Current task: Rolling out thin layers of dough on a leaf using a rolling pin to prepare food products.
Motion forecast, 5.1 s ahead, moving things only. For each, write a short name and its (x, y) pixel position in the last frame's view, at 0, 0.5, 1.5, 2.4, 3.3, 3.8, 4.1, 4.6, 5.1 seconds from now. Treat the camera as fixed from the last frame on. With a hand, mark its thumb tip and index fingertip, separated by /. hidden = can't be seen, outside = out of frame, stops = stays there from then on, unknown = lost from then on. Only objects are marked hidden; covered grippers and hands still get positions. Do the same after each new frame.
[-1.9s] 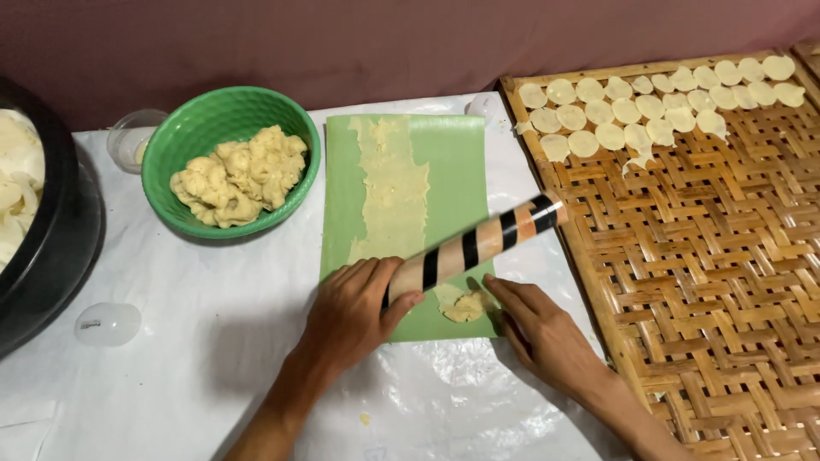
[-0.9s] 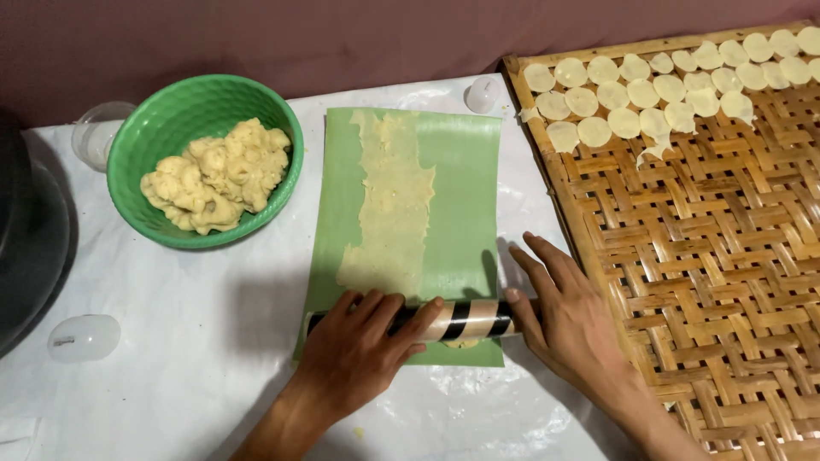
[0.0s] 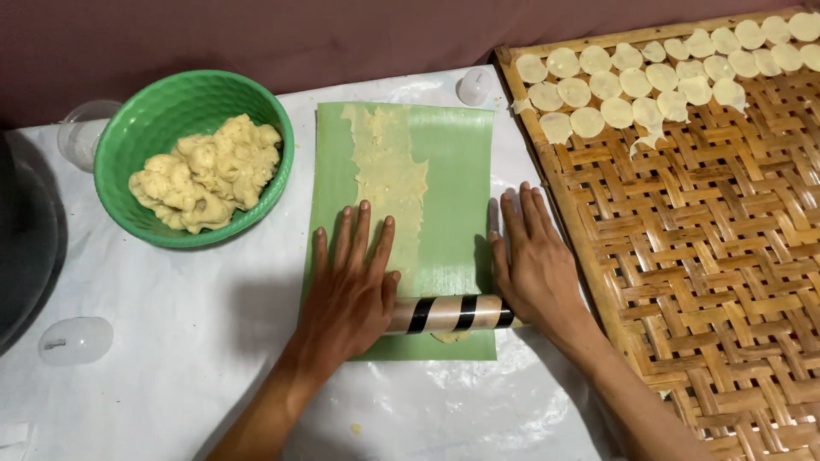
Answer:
black-striped rolling pin: (443, 314) (437, 322) (433, 353) (434, 368) (435, 333) (432, 371) (442, 404) (435, 327) (434, 351)
left hand: (394, 274)/(391, 222) (406, 321)/(395, 276) (412, 370)/(412, 337) (416, 387)/(401, 345) (410, 330)/(390, 282) (406, 412)/(390, 381) (435, 431)/(404, 389) (431, 314)/(404, 271) (414, 371)/(405, 320)
right hand: (493, 234)/(503, 197) (483, 294)/(493, 247) (489, 349)/(491, 319) (475, 389)/(495, 331) (475, 311)/(491, 256) (515, 397)/(487, 359) (497, 418)/(494, 378) (477, 297)/(484, 265) (488, 371)/(488, 325)

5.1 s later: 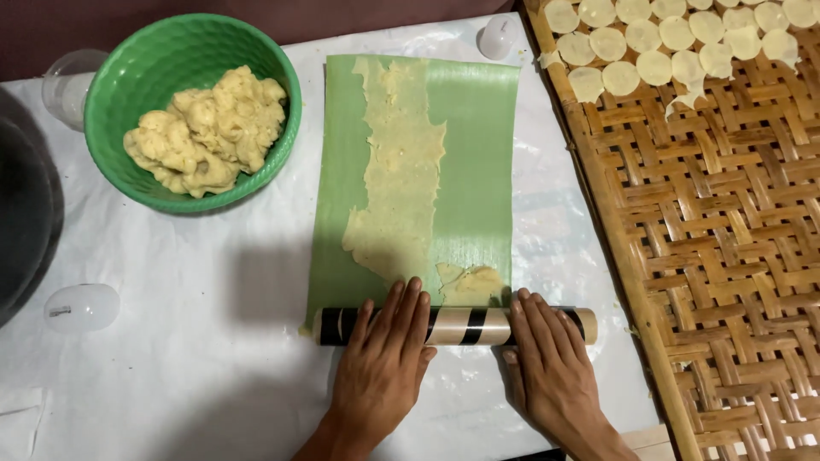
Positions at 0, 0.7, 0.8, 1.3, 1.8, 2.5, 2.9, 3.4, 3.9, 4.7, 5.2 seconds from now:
black-striped rolling pin: (456, 327) (458, 397) (459, 397) (450, 305) (469, 281) (470, 278) (471, 302) (474, 306) (476, 312) (476, 325) (480, 365)
left hand: (434, 346)/(427, 295) (436, 408)/(424, 378) (435, 406)/(422, 378) (428, 322)/(429, 283) (444, 294)/(455, 261) (457, 299)/(460, 255) (412, 311)/(465, 284) (466, 323)/(472, 284) (471, 341)/(470, 302) (465, 349)/(455, 299) (475, 436)/(457, 386)
right hand: (511, 349)/(514, 303) (528, 362)/(538, 335) (523, 345)/(532, 310) (556, 278)/(553, 272) (548, 270)/(556, 279) (549, 256)/(560, 275) (549, 303)/(562, 288) (545, 290)/(561, 286) (541, 305)/(555, 281) (541, 338)/(542, 289) (548, 408)/(550, 373)

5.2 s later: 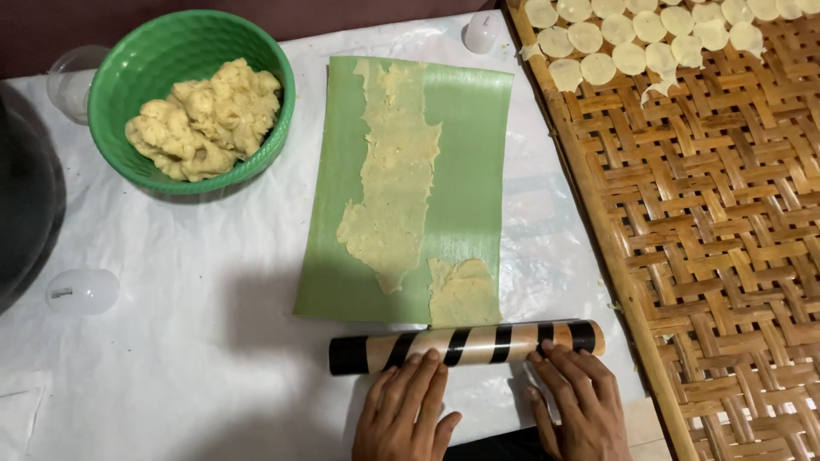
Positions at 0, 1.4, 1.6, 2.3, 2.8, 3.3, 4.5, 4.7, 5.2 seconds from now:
black-striped rolling pin: (466, 347) (451, 273) (447, 275) (453, 337) (449, 368) (446, 366) (440, 375) stops
green banana leaf: (410, 191) (410, 191) (410, 191) (410, 191) (394, 170) (397, 172) (401, 181) stops
small piece of dough: (463, 293) (463, 293) (463, 293) (463, 293) (460, 272) (462, 270) (390, 288) stops
left hand: (460, 414)/(444, 367) (431, 240)/(396, 192) (414, 243)/(391, 197) (408, 363)/(402, 332) (378, 374)/(402, 360) (379, 370)/(400, 356) (376, 380)/(399, 366) (371, 380)/(394, 366) (378, 374)/(398, 363)
right hand: (533, 389)/(535, 354) (494, 236)/(502, 225) (498, 240)/(502, 198) (524, 363)/(518, 329) (489, 306)/(495, 279) (482, 310)/(499, 265) (404, 281)/(405, 275) (420, 286)/(427, 283) (410, 288)/(418, 293)

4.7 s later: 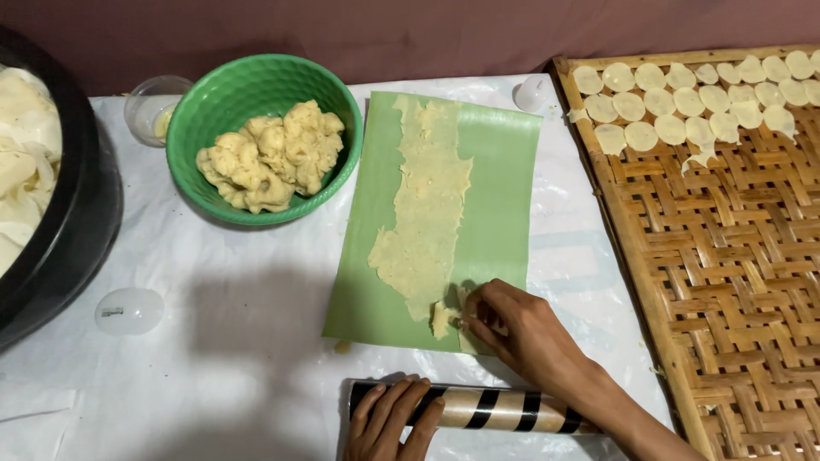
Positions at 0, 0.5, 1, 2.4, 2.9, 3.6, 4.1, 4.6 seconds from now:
black-striped rolling pin: (484, 408) (486, 405) (488, 406) (477, 290) (482, 289) (472, 330) (472, 375) (486, 320)
small piece of dough: (451, 321) (445, 321) (461, 312) (509, 310) stops
left hand: (419, 412)/(442, 400) (425, 407)/(444, 397) (426, 406)/(445, 398) (445, 267)/(431, 223) (433, 259)/(418, 213) (420, 347)/(418, 303) (428, 383)/(415, 366) (444, 321)/(459, 298)
right hand: (467, 320)/(474, 318) (455, 322)/(462, 328) (455, 344)/(467, 330) (501, 291)/(514, 274) (500, 293)/(515, 274) (525, 374)/(508, 334) (518, 396)/(535, 367) (536, 344)/(539, 306)

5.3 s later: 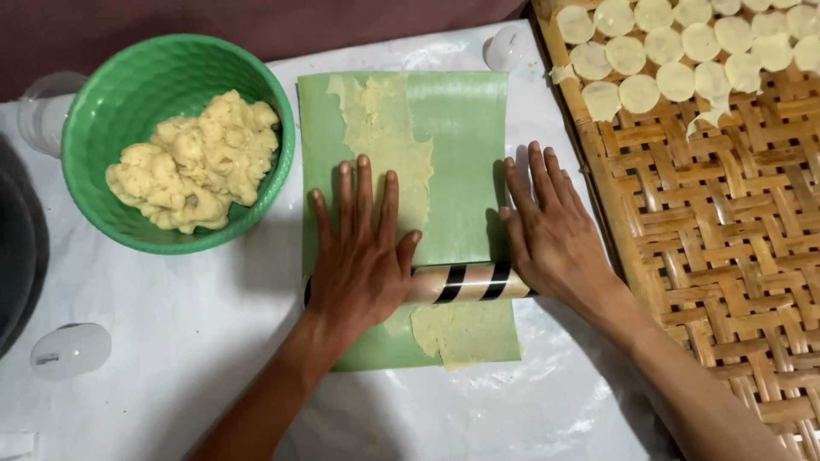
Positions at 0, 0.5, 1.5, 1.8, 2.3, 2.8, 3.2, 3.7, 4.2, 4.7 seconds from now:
black-striped rolling pin: (442, 283) (459, 288) (452, 329) (455, 282) (435, 268) (432, 307) (433, 332) (432, 398) (440, 422) (438, 420)
left hand: (417, 234)/(392, 173) (412, 229)/(386, 188) (410, 306)/(392, 253) (423, 208)/(390, 158) (405, 288)/(409, 249) (395, 268)/(371, 211) (395, 344)/(372, 289) (388, 438)/(371, 404) (378, 447)/(370, 405) (379, 440)/(372, 396)
right hand: (505, 214)/(507, 160) (511, 230)/(520, 206) (499, 339)/(510, 278) (506, 227)/(526, 183) (523, 194)/(519, 179) (477, 268)/(499, 212) (482, 346)/(493, 287) (545, 323)/(554, 285) (490, 315)/(490, 278) (520, 330)/(595, 277)

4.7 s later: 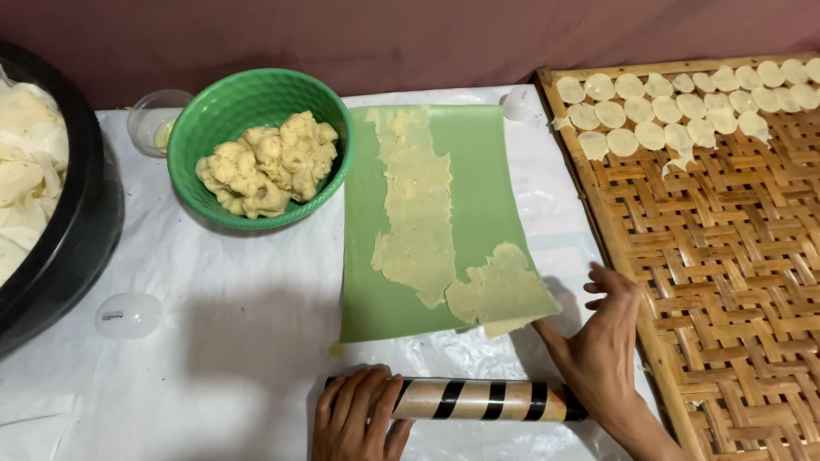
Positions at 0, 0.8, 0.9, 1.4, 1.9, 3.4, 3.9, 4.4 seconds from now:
black-striped rolling pin: (461, 400) (461, 399) (461, 398) (463, 399) (463, 396) (469, 399) (453, 296) (452, 301)
small piece of dough: (500, 291) (510, 269) (509, 269) (509, 270) (504, 268) (505, 255) (495, 267) (495, 267)
left hand: (408, 417)/(400, 380) (406, 409)/(399, 378) (406, 408)/(399, 377) (410, 414)/(399, 377) (410, 406)/(400, 375) (420, 409)/(406, 375) (416, 313)/(411, 282) (421, 278)/(409, 235)
right hand: (533, 317)/(594, 268) (513, 308)/(520, 319) (514, 308)/(519, 314) (518, 311)/(524, 311) (508, 313)/(532, 307) (491, 301)/(484, 303) (507, 256)/(520, 260) (518, 290)/(519, 241)

